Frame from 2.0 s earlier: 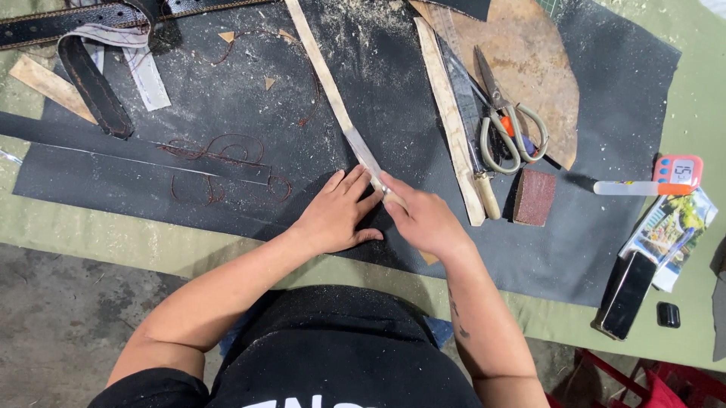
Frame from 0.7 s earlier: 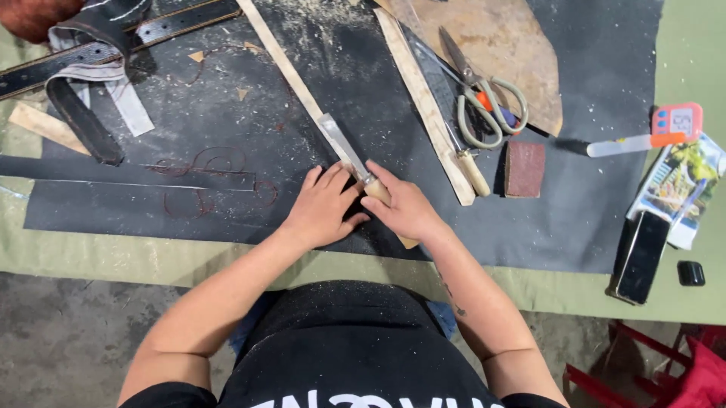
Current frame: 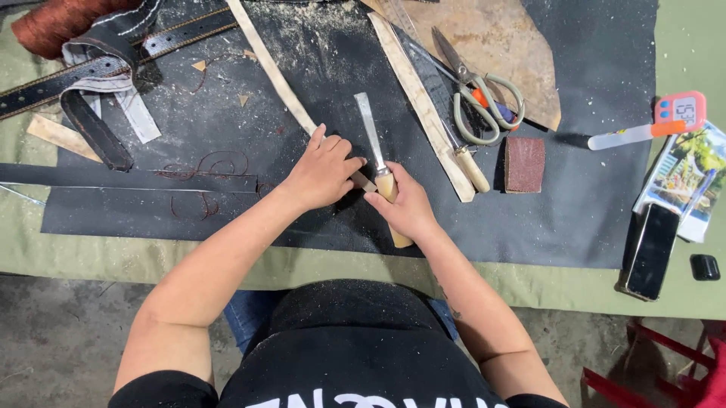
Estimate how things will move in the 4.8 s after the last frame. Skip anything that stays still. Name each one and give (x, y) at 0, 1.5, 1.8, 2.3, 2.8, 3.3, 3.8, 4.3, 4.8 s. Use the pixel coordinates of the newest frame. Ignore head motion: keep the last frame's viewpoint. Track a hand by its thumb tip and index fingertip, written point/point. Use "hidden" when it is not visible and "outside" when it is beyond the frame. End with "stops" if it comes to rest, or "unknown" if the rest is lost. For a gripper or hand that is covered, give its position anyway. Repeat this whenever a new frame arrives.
wooden-handled chisel: (382, 170) (408, 167) (410, 166) (407, 166) (405, 165) (385, 187) (383, 237) (386, 238) (378, 231)
long pale leather strip: (276, 77) (248, 127) (273, 82) (270, 83) (275, 96) (277, 102) (299, 109) stops
left hand: (349, 182)/(354, 165) (281, 152)/(286, 147) (294, 106)/(305, 96) (275, 83)/(272, 61) (302, 133)/(280, 90) (342, 236)/(329, 204) (368, 252)/(356, 208) stops
right hand: (367, 196)/(381, 166) (390, 187)/(402, 161) (392, 188)/(405, 161) (388, 186)/(399, 160) (387, 186)/(397, 159) (379, 199)/(388, 164) (385, 248)/(373, 220) (384, 241)/(374, 216) (377, 235)/(368, 211)

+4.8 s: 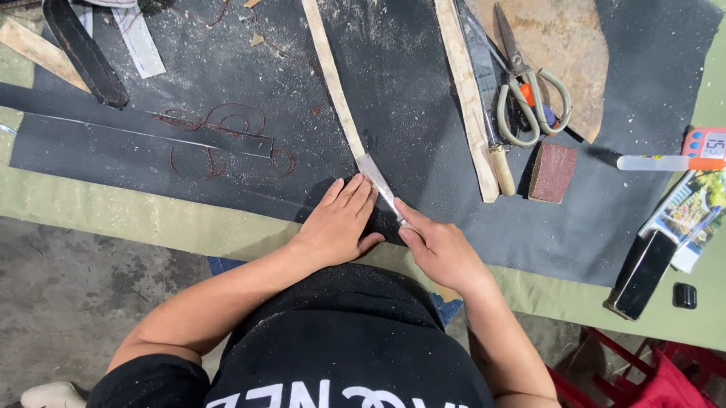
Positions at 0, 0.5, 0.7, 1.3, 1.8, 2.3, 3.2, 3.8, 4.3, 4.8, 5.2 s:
wooden-handled chisel: (405, 224) (400, 213) (391, 199) (387, 189) (389, 192) (388, 194) (372, 164) (371, 157) (384, 175) (422, 190) (422, 224)
long pale leather strip: (329, 70) (327, 66) (327, 64) (323, 59) (323, 55) (328, 64) (318, 40) (317, 32) (320, 31) (327, 48) (329, 66)
left hand: (384, 239)/(375, 191) (383, 240)/(375, 191) (383, 239)/(376, 190) (383, 240)/(376, 189) (383, 239)/(376, 189) (382, 239)/(377, 189) (385, 241)/(376, 190) (385, 239)/(378, 188) (385, 241)/(379, 187) (384, 231)/(378, 187) (352, 143)/(356, 119)
right hand: (404, 229)/(396, 200) (402, 220)/(393, 193) (393, 203)/(385, 175) (389, 196)/(380, 166) (388, 197)/(380, 166) (392, 198)/(384, 169) (366, 172)/(359, 139) (372, 161)/(365, 129) (381, 178)/(373, 147) (415, 205)/(423, 164) (422, 245)/(416, 199)

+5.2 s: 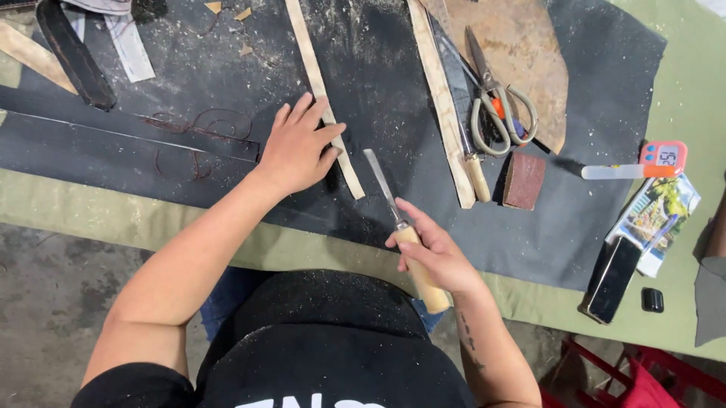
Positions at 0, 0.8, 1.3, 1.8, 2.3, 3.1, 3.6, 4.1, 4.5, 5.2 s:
wooden-handled chisel: (403, 226) (384, 220) (391, 229) (383, 231) (376, 217) (385, 233) (390, 237) (388, 234) (378, 218) (394, 225)
right hand: (403, 245)/(397, 202) (382, 241)/(382, 203) (389, 244)/(387, 210) (383, 244)/(378, 214) (378, 227)/(371, 200) (386, 242)/(379, 215) (396, 249)/(384, 220) (396, 246)/(385, 220) (381, 234)/(373, 207) (398, 239)/(388, 212)

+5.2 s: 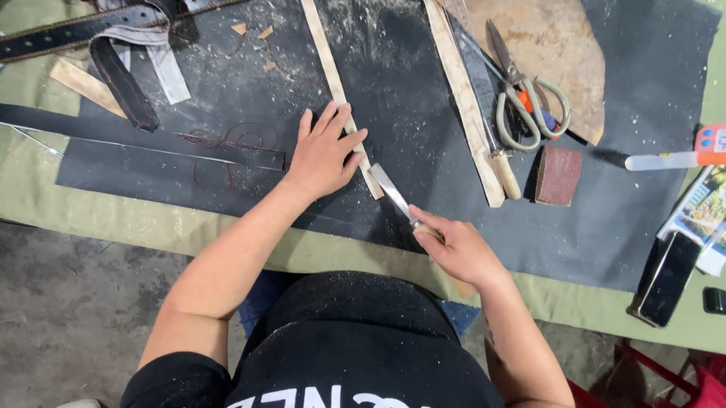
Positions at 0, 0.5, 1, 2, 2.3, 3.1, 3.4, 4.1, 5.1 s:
wooden-handled chisel: (417, 226) (420, 234) (411, 238) (407, 218) (389, 198) (407, 230) (414, 234) (407, 224) (392, 211)
long pale leather strip: (334, 79) (339, 81) (334, 84) (324, 85) (319, 84) (331, 88) (332, 88) (330, 88) (327, 83)
left hand: (361, 152)/(364, 133) (359, 150)/(362, 121) (360, 189)/(361, 172) (383, 231)/(373, 193) (383, 233)/(372, 194) (379, 231)/(375, 202) (380, 230)/(373, 197) (386, 232)/(372, 197) (385, 234)/(372, 198)
right hand: (421, 240)/(411, 213) (423, 241)/(413, 217) (413, 245)/(403, 217) (413, 227)/(402, 203) (393, 204)/(383, 182) (412, 244)/(401, 217) (418, 246)/(406, 219) (411, 235)/(400, 210) (397, 221)/(387, 197)

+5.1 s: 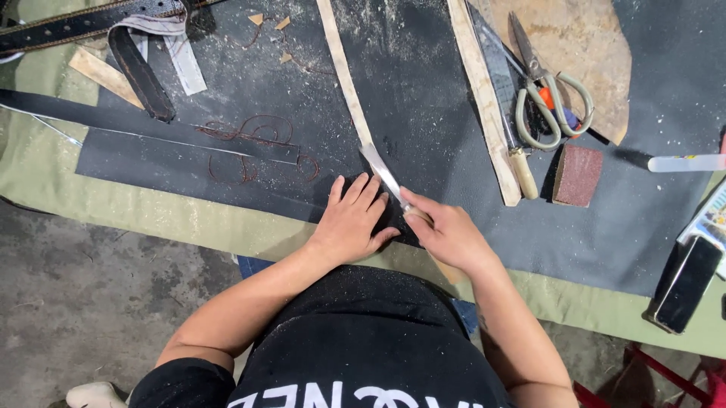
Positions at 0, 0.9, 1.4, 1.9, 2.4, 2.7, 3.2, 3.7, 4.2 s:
wooden-handled chisel: (407, 209) (415, 192) (434, 194) (413, 224) (419, 226) (413, 221) (422, 201) (448, 197) (452, 197)
long pale leather strip: (344, 77) (343, 62) (344, 71) (342, 73) (345, 77) (343, 67) (339, 63) (331, 35) (335, 23)
left hand: (399, 232)/(386, 195) (398, 230)/(385, 194) (374, 169)/(372, 150) (365, 147)/(373, 131) (367, 147)/(374, 131) (364, 145)/(375, 131) (363, 146)/(372, 131) (384, 170)/(375, 146) (237, 95)/(239, 84)
right hand: (412, 219)/(402, 194) (418, 203)/(413, 173) (438, 242)/(443, 183) (421, 244)/(415, 210) (426, 238)/(418, 210) (421, 234)/(412, 206) (431, 223)/(424, 187) (454, 218)/(453, 185) (454, 218)/(459, 183)

